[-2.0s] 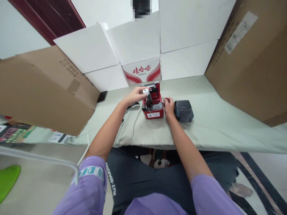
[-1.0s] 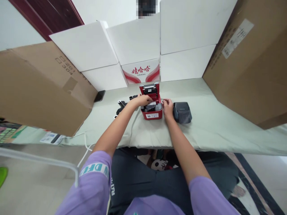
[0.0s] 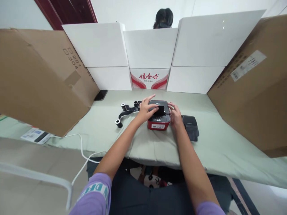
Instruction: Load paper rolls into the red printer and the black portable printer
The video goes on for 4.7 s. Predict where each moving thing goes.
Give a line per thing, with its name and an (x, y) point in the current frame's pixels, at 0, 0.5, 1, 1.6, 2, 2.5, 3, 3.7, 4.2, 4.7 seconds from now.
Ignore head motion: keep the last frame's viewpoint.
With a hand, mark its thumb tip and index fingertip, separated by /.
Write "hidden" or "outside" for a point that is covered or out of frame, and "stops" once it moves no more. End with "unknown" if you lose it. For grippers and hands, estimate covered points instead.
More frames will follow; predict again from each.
red printer: (159, 116) (159, 117) (159, 114) (177, 101) stops
black portable printer: (190, 127) (190, 127) (190, 127) (190, 127) (190, 126) (156, 122) stops
left hand: (157, 107)/(159, 106) (151, 111)/(148, 101) (158, 127)/(151, 106) (178, 105)/(172, 93) (180, 129)/(179, 115) (149, 127)/(152, 116) (143, 126)/(150, 121) (143, 127)/(150, 121) (143, 127)/(150, 120) (143, 125)/(150, 121)
right hand: (170, 111)/(168, 105) (167, 112)/(166, 103) (167, 113)/(166, 105) (184, 96)/(180, 94) (200, 115)/(192, 114) (162, 111)/(160, 109) (161, 113)/(160, 111) (161, 113)/(160, 110) (163, 114)/(161, 112) (164, 113)/(160, 110)

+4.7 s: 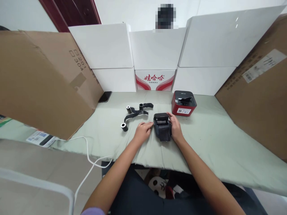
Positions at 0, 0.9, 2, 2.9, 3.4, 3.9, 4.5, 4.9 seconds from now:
paper roll with dark strip: (162, 122) (160, 122) (136, 107) (129, 124) (138, 123) stops
paper roll with dark strip: (124, 127) (124, 127) (124, 127) (124, 127) (124, 127) (120, 123) (163, 115) (162, 119)
left hand: (149, 129)/(155, 124) (149, 128)/(155, 123) (150, 127)/(155, 123) (151, 124)/(150, 118) (151, 127)/(153, 119) unknown
right hand: (172, 116)/(167, 113) (163, 123)/(161, 120) (135, 112)/(132, 102) (128, 128)/(124, 123) (137, 122)/(134, 120) (121, 122)/(119, 122) (166, 113)/(167, 112) (166, 120)/(164, 115)

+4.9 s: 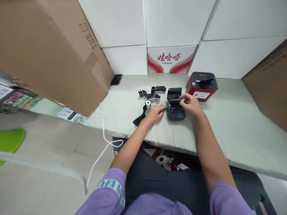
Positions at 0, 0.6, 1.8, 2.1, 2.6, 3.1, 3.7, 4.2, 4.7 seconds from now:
black portable printer: (176, 109) (178, 108) (180, 112) (180, 112) (178, 111) (177, 110) (212, 112) stops
left hand: (161, 112)/(168, 108) (174, 112)/(177, 108) (170, 109)/(173, 107) (168, 112)/(173, 109) (167, 113)/(174, 115) (167, 112)/(173, 114) (165, 111)/(175, 106) (174, 112)/(178, 100) (194, 85)/(196, 85)
right hand: (180, 104)/(178, 99) (178, 95)/(179, 93) (178, 104)/(176, 98) (179, 102)/(176, 99) (173, 118)/(179, 106) (169, 117)/(184, 105) (198, 119)/(219, 109) (224, 99)/(233, 94) (216, 79)/(207, 82)

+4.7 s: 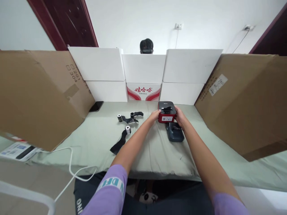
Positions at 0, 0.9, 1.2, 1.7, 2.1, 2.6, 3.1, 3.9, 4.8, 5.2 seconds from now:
red printer: (167, 112) (152, 125) (151, 125) (151, 125) (151, 125) (151, 124) (151, 124) (151, 126) stops
paper roll with dark strip: hidden hidden hidden hidden hidden hidden hidden (151, 121) (151, 122) (129, 107)
left hand: (162, 111)/(164, 111) (143, 125)/(143, 122) (142, 127)/(143, 122) (144, 129)/(145, 124) (141, 128)/(145, 124) (143, 129)/(144, 124) (141, 128)/(142, 124) (140, 128)/(142, 124) (149, 123)/(151, 123) (131, 111)/(130, 106)
right hand: (175, 106)/(170, 108) (173, 129)/(176, 121) (171, 137)/(186, 126) (168, 130)/(183, 123) (170, 122)/(174, 116) (165, 119)/(163, 119) (164, 119)/(163, 119) (163, 119)/(162, 119) stops

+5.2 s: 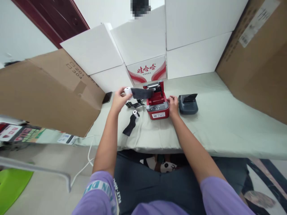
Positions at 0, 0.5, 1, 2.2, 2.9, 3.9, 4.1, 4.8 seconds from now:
paper roll with dark strip: (128, 91) (127, 107) (128, 112) stops
paper roll with dark strip: (128, 105) (128, 105) (128, 104) (157, 100) hidden (156, 103) (156, 103) hidden
left hand: (133, 95)/(132, 90) (130, 109)/(128, 107) (127, 104)/(125, 102) (155, 101)/(160, 97) unknown
right hand: (170, 98)/(170, 97) (169, 98)/(170, 97) (169, 98)/(170, 96) (170, 97)/(170, 96) (169, 97)/(169, 96) (164, 86)/(163, 81) (158, 80)/(158, 76) (166, 98)/(162, 97)

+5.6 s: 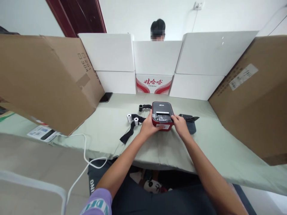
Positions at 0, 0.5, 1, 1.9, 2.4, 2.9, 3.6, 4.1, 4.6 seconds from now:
red printer: (162, 116) (172, 101) stops
black portable printer: (189, 124) (189, 124) (187, 123) (161, 127) (162, 127) (163, 127) (163, 126) (164, 126) (162, 128)
left hand: (164, 127)/(153, 107) (174, 107)/(168, 95) (176, 127)/(174, 113) (161, 140)/(157, 122) (162, 139)/(155, 124) (161, 138)/(156, 127) (161, 136)/(156, 125) (163, 136)/(157, 123) (163, 135)/(157, 123)
right hand: (171, 115)/(168, 118) (178, 101)/(177, 100) (193, 110)/(190, 113) (169, 120)/(168, 117) (172, 121)/(171, 118) (172, 121)/(172, 118) (169, 120)/(167, 115) (170, 116)/(168, 115) (165, 123)/(166, 120)

